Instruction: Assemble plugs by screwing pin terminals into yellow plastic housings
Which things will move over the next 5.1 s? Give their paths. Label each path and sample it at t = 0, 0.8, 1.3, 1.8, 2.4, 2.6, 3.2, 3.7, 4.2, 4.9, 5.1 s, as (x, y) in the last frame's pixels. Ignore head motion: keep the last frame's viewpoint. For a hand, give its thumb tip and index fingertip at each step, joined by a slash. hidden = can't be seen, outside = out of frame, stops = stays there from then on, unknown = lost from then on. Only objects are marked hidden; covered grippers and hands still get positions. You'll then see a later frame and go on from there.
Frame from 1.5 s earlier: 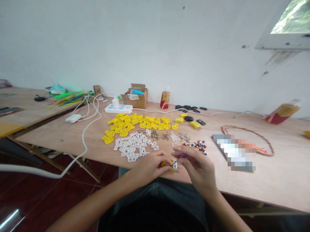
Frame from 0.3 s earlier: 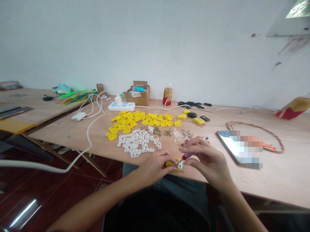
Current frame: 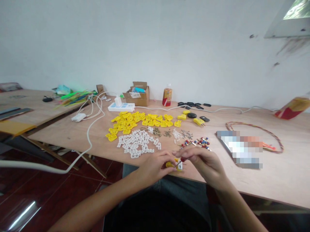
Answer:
red and purple handled screwdriver: (183, 159) (183, 158) (185, 159) (185, 155) (186, 161) (224, 150) (223, 150) (220, 148) (187, 153) stops
left hand: (176, 171)/(176, 168) (175, 170)/(178, 170) (176, 170)/(177, 169) (175, 172)/(177, 169) (176, 171)/(177, 169) (178, 165)/(178, 165) (181, 153)/(182, 155) (191, 138)/(192, 138) (179, 168)/(178, 163) stops
right hand: (188, 157)/(181, 156) (187, 157)/(179, 152) (187, 162)/(185, 156) (190, 155)/(184, 149) (192, 160)/(190, 160) (233, 146)/(241, 143) (228, 146)/(232, 142) (221, 146)/(232, 142) (190, 153)/(192, 146) stops

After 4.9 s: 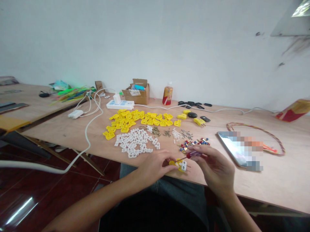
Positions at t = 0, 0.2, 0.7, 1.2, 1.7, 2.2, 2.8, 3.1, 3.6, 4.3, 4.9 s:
red and purple handled screwdriver: (189, 156) (189, 155) (181, 151) (181, 150) (183, 152) (183, 154) (183, 155) stops
left hand: (178, 168)/(176, 165) (178, 169)/(176, 164) (176, 169)/(177, 164) (176, 172)/(178, 164) (176, 172)/(178, 163) (176, 172)/(178, 164) (176, 172)/(179, 166) (176, 173)/(179, 166) (177, 171)/(179, 168) (178, 168)/(180, 169) (179, 169)/(180, 170)
right hand: (192, 156)/(193, 150) (192, 156)/(192, 149) (180, 151)/(177, 147) (182, 149)/(179, 141) (186, 147)/(182, 144) (186, 150)/(182, 145) (188, 154)/(183, 149) (189, 154)/(184, 152) (187, 156)/(181, 150) stops

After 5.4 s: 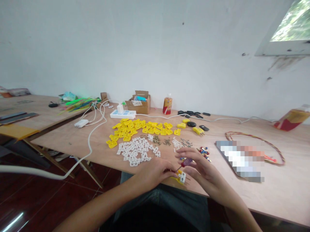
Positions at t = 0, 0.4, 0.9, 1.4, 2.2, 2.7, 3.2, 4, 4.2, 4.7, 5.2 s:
red and purple handled screwdriver: (184, 164) (232, 152) (222, 154) (223, 155) (223, 156) (223, 156) (223, 156) (212, 161) (202, 163) (199, 165) (203, 165)
left hand: (179, 178)/(180, 178) (176, 174)/(176, 175) (167, 143)/(166, 144) (184, 144)/(177, 142) (182, 141)/(178, 142) (184, 144)/(180, 144) (178, 141)/(181, 142) (184, 184)/(187, 168) (186, 184)/(187, 174) (184, 182)/(185, 174) (175, 170)/(179, 176)
right hand: (186, 166)/(180, 156) (233, 151)/(249, 146) (221, 153)/(231, 146) (222, 153)/(232, 146) (222, 153)/(232, 146) (224, 153)/(233, 146) (224, 153)/(232, 146) (210, 158)/(227, 150) (199, 163)/(212, 154) (198, 165)/(206, 157) (183, 180)/(182, 178)

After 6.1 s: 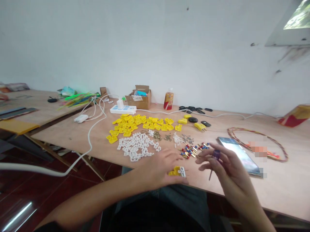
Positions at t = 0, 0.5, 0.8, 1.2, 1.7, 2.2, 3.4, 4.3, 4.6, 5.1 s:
red and purple handled screwdriver: (215, 161) (194, 159) (205, 163) (187, 171) (185, 171) (211, 165) (196, 169) (207, 166) (192, 169) (188, 170)
yellow plug housing: (175, 171) (176, 172) (176, 173) (175, 168) (174, 171) (173, 143) (176, 123) stops
white plug insert with pins: (182, 171) (182, 173) (182, 174) (181, 166) (191, 163) (201, 158) (181, 167) (175, 166) (174, 166) (174, 171)
left hand: (187, 180)/(185, 161) (189, 185)/(186, 171) (189, 190)/(185, 170) (185, 180)/(184, 168) (184, 182)/(184, 170) (180, 151)/(182, 141) (190, 141)/(197, 137) (178, 174)/(181, 156) (180, 174)/(181, 153) (180, 180)/(181, 166)
right hand: (210, 159)/(204, 148) (194, 158)/(195, 154) (206, 160)/(203, 156) (179, 168)/(176, 161) (177, 168)/(173, 160) (193, 159)/(193, 159) (188, 167)/(181, 163) (191, 163)/(186, 160) (178, 166)/(173, 164) (179, 171)/(175, 173)

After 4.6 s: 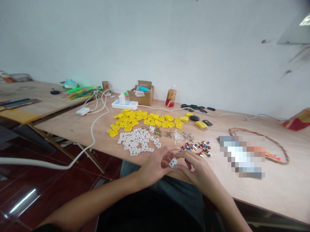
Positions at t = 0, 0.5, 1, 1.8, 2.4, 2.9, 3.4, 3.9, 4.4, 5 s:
red and purple handled screwdriver: (190, 166) (187, 167) (183, 167) (193, 169) (193, 171) (193, 172) (218, 160) (188, 168) hidden hidden
white plug insert with pins: (173, 162) (173, 167) (172, 170) (178, 166) (179, 164) (179, 165) (176, 163) stops
small white plastic plate: hidden hidden hidden (166, 160) (158, 147) (136, 144) (116, 140) stops
left hand: (178, 170)/(180, 150) (178, 176)/(179, 163) (174, 169)/(183, 154) (168, 163)/(177, 156) (155, 147)/(158, 144) (115, 141)/(116, 139) (172, 166)/(171, 158) (176, 168)/(177, 160) (177, 170)/(178, 160) (176, 168)/(178, 158)
right hand: (176, 163)/(172, 160) (177, 167)/(173, 169) (171, 168)/(175, 169) (182, 169)/(178, 165) (182, 167)/(178, 165) (182, 167)/(178, 167) (216, 160)/(209, 148) (185, 165)/(176, 164) (185, 166)/(172, 162) (193, 165)/(180, 161)

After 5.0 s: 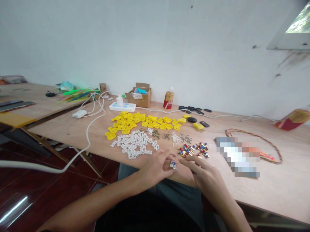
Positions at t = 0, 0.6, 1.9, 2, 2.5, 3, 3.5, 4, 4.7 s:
red and purple handled screwdriver: hidden hidden (217, 168) (217, 169) (199, 161) (195, 162) (194, 164) (197, 165) (187, 164)
left hand: (174, 170)/(177, 160) (175, 169)/(179, 159) (173, 166)/(171, 166) (172, 166)/(170, 166) (169, 166)/(172, 167) (176, 169)/(173, 164) (176, 173)/(173, 169) (175, 170)/(174, 166) (168, 166)/(169, 163)
right hand: (191, 166)/(179, 162) (185, 164)/(179, 164) (217, 174)/(209, 162) (216, 176)/(207, 163) (221, 157)/(200, 153) (209, 160)/(191, 157) (205, 165)/(190, 161) (205, 167)/(189, 163) (194, 165)/(195, 161)

